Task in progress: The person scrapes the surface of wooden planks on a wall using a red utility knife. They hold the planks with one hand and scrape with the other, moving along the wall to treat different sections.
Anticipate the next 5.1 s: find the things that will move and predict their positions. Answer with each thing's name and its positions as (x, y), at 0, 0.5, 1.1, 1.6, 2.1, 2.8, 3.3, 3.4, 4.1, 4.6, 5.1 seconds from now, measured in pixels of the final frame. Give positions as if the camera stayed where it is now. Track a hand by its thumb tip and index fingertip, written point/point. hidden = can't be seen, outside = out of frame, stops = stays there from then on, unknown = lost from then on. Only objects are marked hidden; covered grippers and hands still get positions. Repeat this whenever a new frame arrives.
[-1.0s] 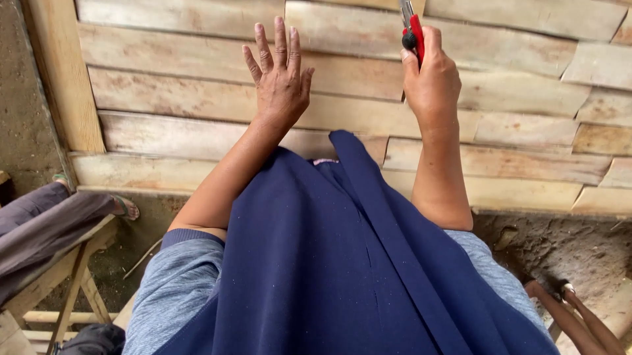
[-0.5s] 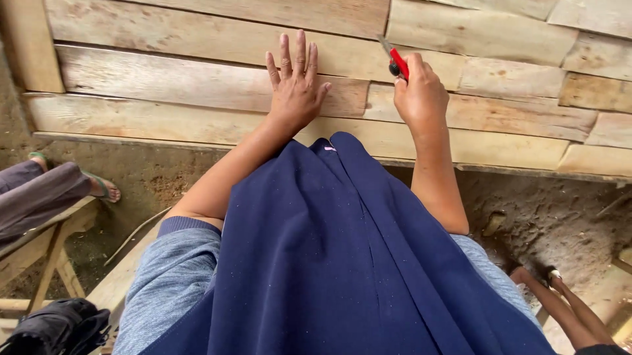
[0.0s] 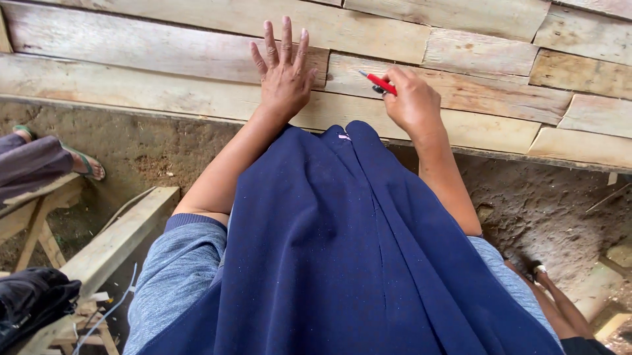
red utility knife: (381, 84) (374, 97) (406, 74) (449, 63) (451, 65) (476, 65) (490, 59) (479, 58) (462, 55) (494, 48) (497, 48)
left hand: (316, 72)/(306, 31) (342, 96)/(322, 47) (350, 74)/(330, 34) (372, 61)/(374, 31) (374, 61)/(373, 32) (405, 71)/(414, 51) (435, 63)/(419, 30) (433, 63)/(417, 30) (437, 61)/(422, 29) (437, 60)/(434, 29) (449, 64)/(447, 34)
right hand: (392, 94)/(386, 83) (389, 108)/(383, 96) (416, 88)/(413, 76) (455, 84)/(458, 69) (457, 84)/(458, 70) (486, 83)/(484, 68) (500, 74)/(498, 58) (489, 73)/(485, 53) (489, 65)/(477, 57) (497, 66)/(504, 44) (487, 67)/(513, 30)

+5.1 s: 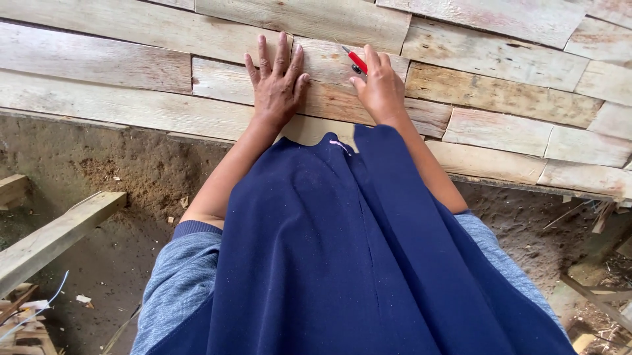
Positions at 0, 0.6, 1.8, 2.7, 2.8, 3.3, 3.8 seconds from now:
red utility knife: (357, 61) (349, 26) (351, 27) (394, 7) (394, 7) (395, 3) (401, 2)
left hand: (308, 74)/(301, 45) (286, 28)/outside (283, 26)/outside outside stops
right hand: (352, 79)/(369, 44) (356, 47)/(357, 16) (354, 50)/(358, 15) (393, 30)/(401, 1) (393, 30)/(402, 2) (392, 20)/(389, 4) (400, 21)/(401, 2)

